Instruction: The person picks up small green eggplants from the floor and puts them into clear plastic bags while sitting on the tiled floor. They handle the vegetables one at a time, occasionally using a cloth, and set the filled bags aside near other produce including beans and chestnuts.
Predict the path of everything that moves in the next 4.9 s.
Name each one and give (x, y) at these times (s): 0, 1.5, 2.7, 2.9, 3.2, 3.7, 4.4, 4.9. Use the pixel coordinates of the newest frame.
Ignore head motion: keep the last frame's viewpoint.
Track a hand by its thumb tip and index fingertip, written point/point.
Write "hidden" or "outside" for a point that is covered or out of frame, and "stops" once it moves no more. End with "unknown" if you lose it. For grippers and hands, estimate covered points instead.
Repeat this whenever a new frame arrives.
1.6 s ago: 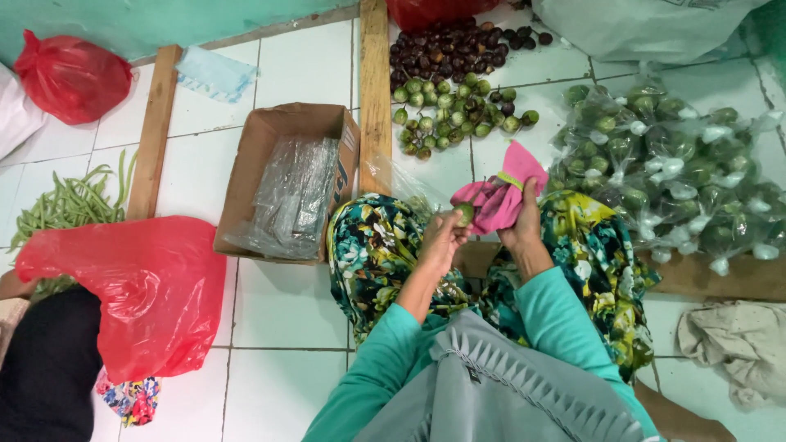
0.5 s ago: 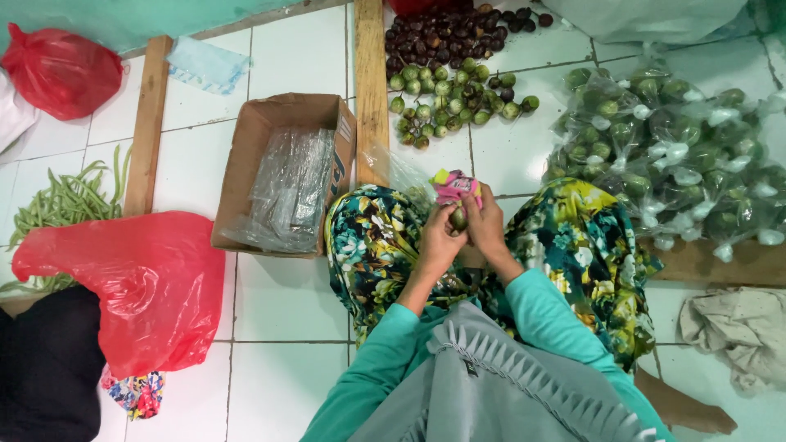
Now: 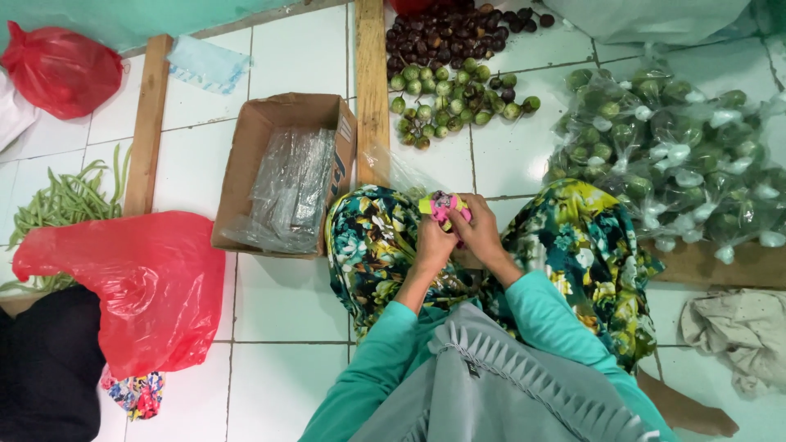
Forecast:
pink cloth with yellow trim: (446, 207) (479, 191) (477, 199) (490, 188) (452, 204) (461, 206) (489, 173) (475, 183)
small green eggplant: (447, 225) (466, 214) (447, 214) (447, 215) (452, 219) (460, 225) (453, 219) (464, 215)
left hand: (462, 222)/(446, 202) (453, 207)/(450, 194) (433, 200)/(444, 196) (438, 200)/(448, 191) (464, 229)/(451, 203) (458, 214)/(444, 199) (457, 214)/(432, 197) (405, 167)/(398, 160)
right hand: (445, 210)/(450, 195) (477, 188)/(481, 187) (486, 188)/(488, 181) (511, 178)/(504, 170) (446, 215)/(457, 181) (453, 205)/(475, 176) (482, 185)/(499, 171) (474, 188)/(471, 193)

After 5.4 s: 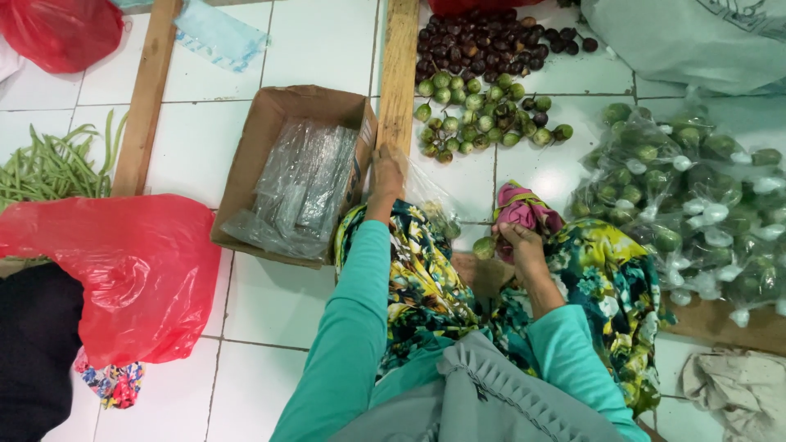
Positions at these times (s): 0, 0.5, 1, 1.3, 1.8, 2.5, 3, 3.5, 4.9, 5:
pink cloth with yellow trim: (524, 212) (524, 212) (524, 212) (524, 212) (524, 212) (524, 212) (524, 212) (524, 212) (533, 190) (576, 172)
small green eggplant: (484, 247) (486, 249) (509, 221) (496, 195) (492, 198) (487, 201) (495, 208) hidden hidden hidden
clear plastic bag with eggplants: (427, 199) (430, 199) (460, 221) (463, 243) (465, 251) (467, 252) (467, 245) (477, 233) (422, 193) (422, 193)
left hand: (395, 166)/(384, 144) (400, 159)/(400, 152) (468, 193)/(477, 191) (488, 216)/(495, 217) (481, 221)/(491, 222) (478, 231)/(491, 231) (477, 217)/(483, 217) (487, 210)/(490, 209) (440, 167)/(444, 157) (474, 162)/(480, 155)
right hand: (502, 223)/(496, 227) (502, 225)/(497, 231) (546, 208)/(538, 213) (525, 181)/(517, 181) (485, 202)/(490, 196) (509, 180)/(502, 182) (491, 193)/(498, 189) (501, 202)/(492, 197) (521, 199)/(527, 182) (549, 180)/(562, 165)

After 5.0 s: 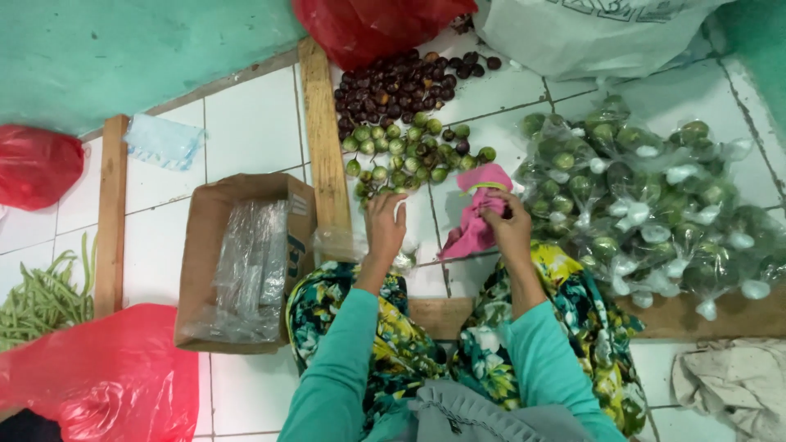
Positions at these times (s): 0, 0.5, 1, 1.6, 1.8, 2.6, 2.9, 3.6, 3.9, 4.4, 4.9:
pink cloth with yellow trim: (478, 210) (508, 194) (513, 198) (428, 252) (423, 271) (441, 301) (432, 298) (437, 319) (479, 299) (458, 302) (450, 307)
small green eggplant: (486, 155) (486, 155) (485, 151) hidden hidden (427, 283) (424, 286) (420, 292) (417, 294) (436, 304) (431, 308)
left hand: (404, 208)/(407, 200) (487, 163)/(481, 139) (489, 163)/(487, 137) (434, 259)/(416, 224) (431, 278)/(413, 253) (419, 280)/(428, 282) (423, 286)/(435, 287) (427, 288)/(438, 293) (425, 297)/(421, 277) (444, 313)/(438, 285) (440, 316)/(430, 281)
right hand: (477, 209)/(487, 191) (508, 185)/(529, 171) (536, 185)/(529, 189) (416, 247)/(429, 230) (418, 251)/(425, 257) (440, 276)/(447, 277) (422, 306)/(431, 277) (432, 302)/(439, 295) (499, 268)/(487, 269) (450, 278)/(453, 283) (441, 288)/(443, 286)

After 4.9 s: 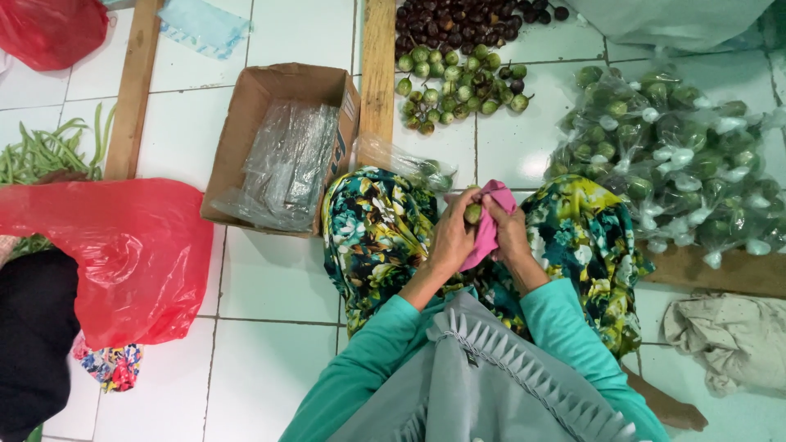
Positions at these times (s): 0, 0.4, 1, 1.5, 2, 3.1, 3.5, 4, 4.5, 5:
pink cloth with yellow trim: (489, 219) (487, 217) (500, 216) (481, 209) (486, 216) (510, 209) (481, 204) (502, 198) (493, 212) (481, 192)
left hand: (478, 223)/(480, 184) (473, 220)/(476, 176) (481, 220)/(472, 194) (475, 225)/(469, 198) (482, 223)/(477, 200) (471, 223)/(461, 197) (462, 211)/(468, 216) (471, 220)/(450, 183) (481, 219)/(456, 186) (455, 190)/(449, 192)
right hand: (484, 198)/(484, 200) (469, 207)/(475, 206) (499, 190)/(498, 189) (471, 207)/(479, 203) (472, 215)/(481, 205) (527, 188)/(537, 186) (473, 211)/(483, 200) (496, 198)/(494, 204) (496, 188)/(506, 174) (459, 207)/(458, 187)

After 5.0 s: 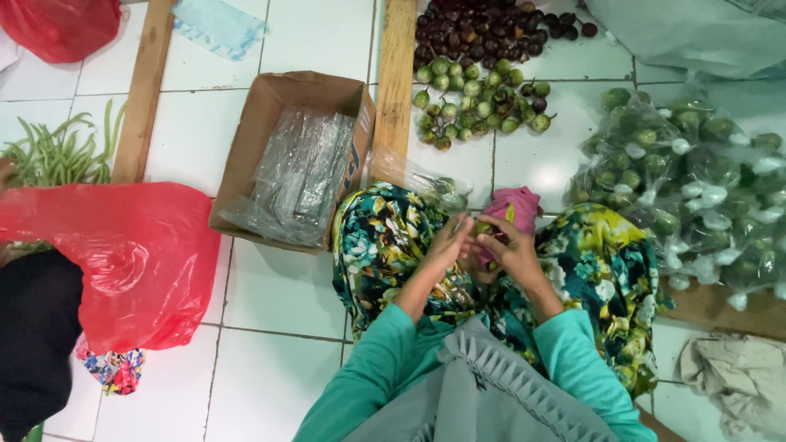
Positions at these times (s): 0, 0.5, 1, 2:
clear plastic bag with eggplants: (420, 179) (424, 180) (449, 191) (451, 209)
left hand: (474, 217)/(466, 214) (382, 156)/(373, 156) (463, 165)/(467, 163) (450, 194)/(448, 193)
right hand: (478, 235)/(478, 214) (487, 227)/(490, 210) (500, 228)/(502, 211) (453, 166)/(453, 163)

